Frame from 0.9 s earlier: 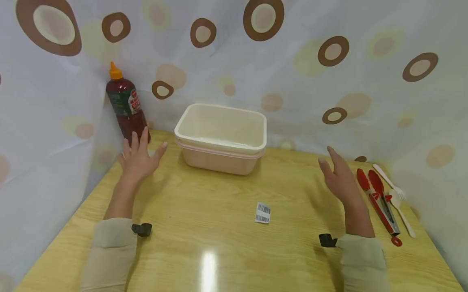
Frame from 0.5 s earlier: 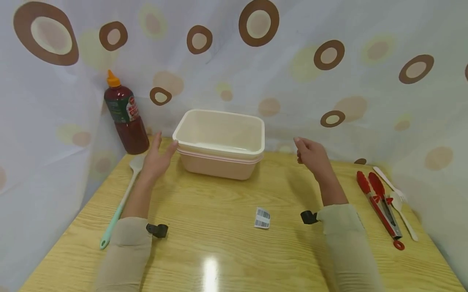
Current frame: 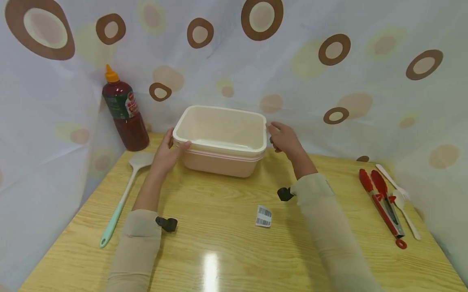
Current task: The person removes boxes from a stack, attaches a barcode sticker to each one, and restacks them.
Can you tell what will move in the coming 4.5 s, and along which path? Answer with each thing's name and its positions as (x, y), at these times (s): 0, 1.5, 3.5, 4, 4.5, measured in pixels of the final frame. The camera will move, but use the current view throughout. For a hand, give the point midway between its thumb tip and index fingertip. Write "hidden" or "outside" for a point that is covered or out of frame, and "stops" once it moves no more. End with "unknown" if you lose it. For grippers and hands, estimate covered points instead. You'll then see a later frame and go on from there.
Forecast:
cream plastic box: (220, 135) (221, 125) (326, 151) hidden hidden
right hand: (272, 124) (273, 123) (373, 137) unknown

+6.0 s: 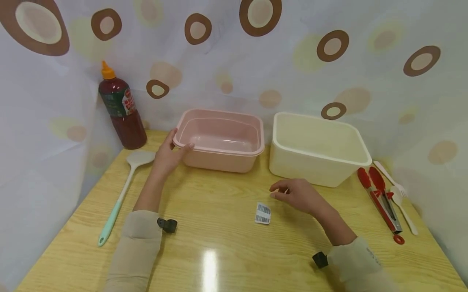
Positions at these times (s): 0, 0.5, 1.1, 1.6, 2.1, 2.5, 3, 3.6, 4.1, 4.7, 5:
barcode sticker backing sheet: (263, 214) (263, 214) (263, 218) (262, 218) (262, 218) (262, 220) (253, 206) (240, 185) (244, 176) stops
small barcode sticker: (264, 208) (264, 208) (261, 212) (257, 214) (257, 214) (257, 215) (248, 201) (237, 180) (242, 171) stops
right hand: (276, 190) (270, 202) (268, 205) (262, 201) (263, 204) (264, 207) (257, 195) (246, 176) (251, 169) stops

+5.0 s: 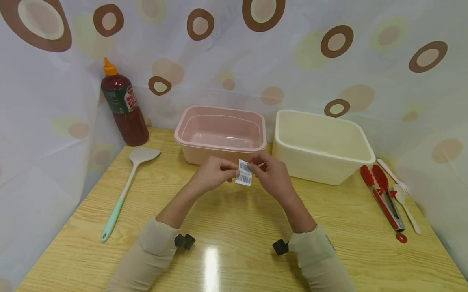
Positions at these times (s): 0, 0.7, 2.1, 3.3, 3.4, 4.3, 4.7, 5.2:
right hand: (254, 163) (248, 168) (250, 169) (253, 170) (253, 169) (257, 166) (260, 164) (263, 160)

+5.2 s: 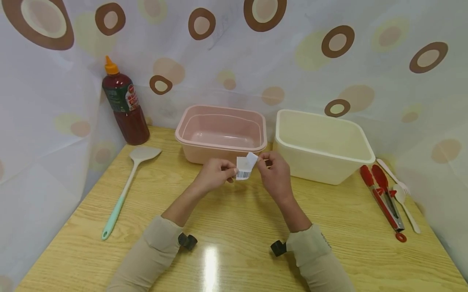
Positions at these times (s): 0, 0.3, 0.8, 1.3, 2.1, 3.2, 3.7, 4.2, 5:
barcode sticker backing sheet: (244, 169) (243, 171) (241, 173) (242, 190) (236, 195) stops
small barcode sticker: (252, 160) (253, 160) (255, 160) (257, 161) (251, 161) (236, 165) (235, 168) (237, 164) (238, 161)
left hand: (243, 170) (243, 172) (242, 173) (240, 188) (242, 168) (237, 166) (235, 167) (236, 163) (238, 159)
right hand: (263, 159) (265, 159) (267, 158) (264, 159) (258, 162) (245, 167) (247, 164) (250, 164) (250, 161)

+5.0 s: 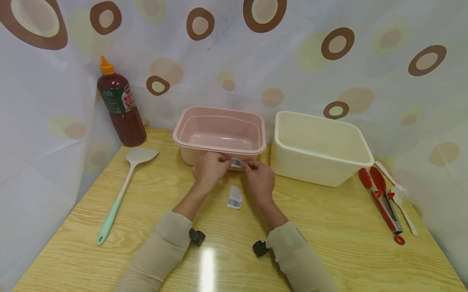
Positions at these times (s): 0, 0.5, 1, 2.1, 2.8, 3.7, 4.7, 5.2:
left hand: (237, 162) (236, 163) (236, 164) (247, 162) (244, 166) (241, 163) stops
right hand: (248, 163) (250, 162) (250, 161) (250, 162) (249, 161) (253, 162) (238, 169) (247, 161)

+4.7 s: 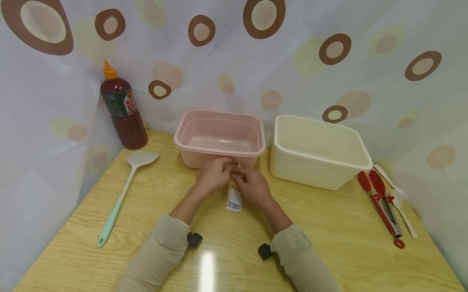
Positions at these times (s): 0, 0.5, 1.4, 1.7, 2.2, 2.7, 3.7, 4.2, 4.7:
right hand: (237, 171) (247, 164) (250, 164) (251, 164) (251, 165) (248, 166) (247, 164) (248, 165) (252, 167)

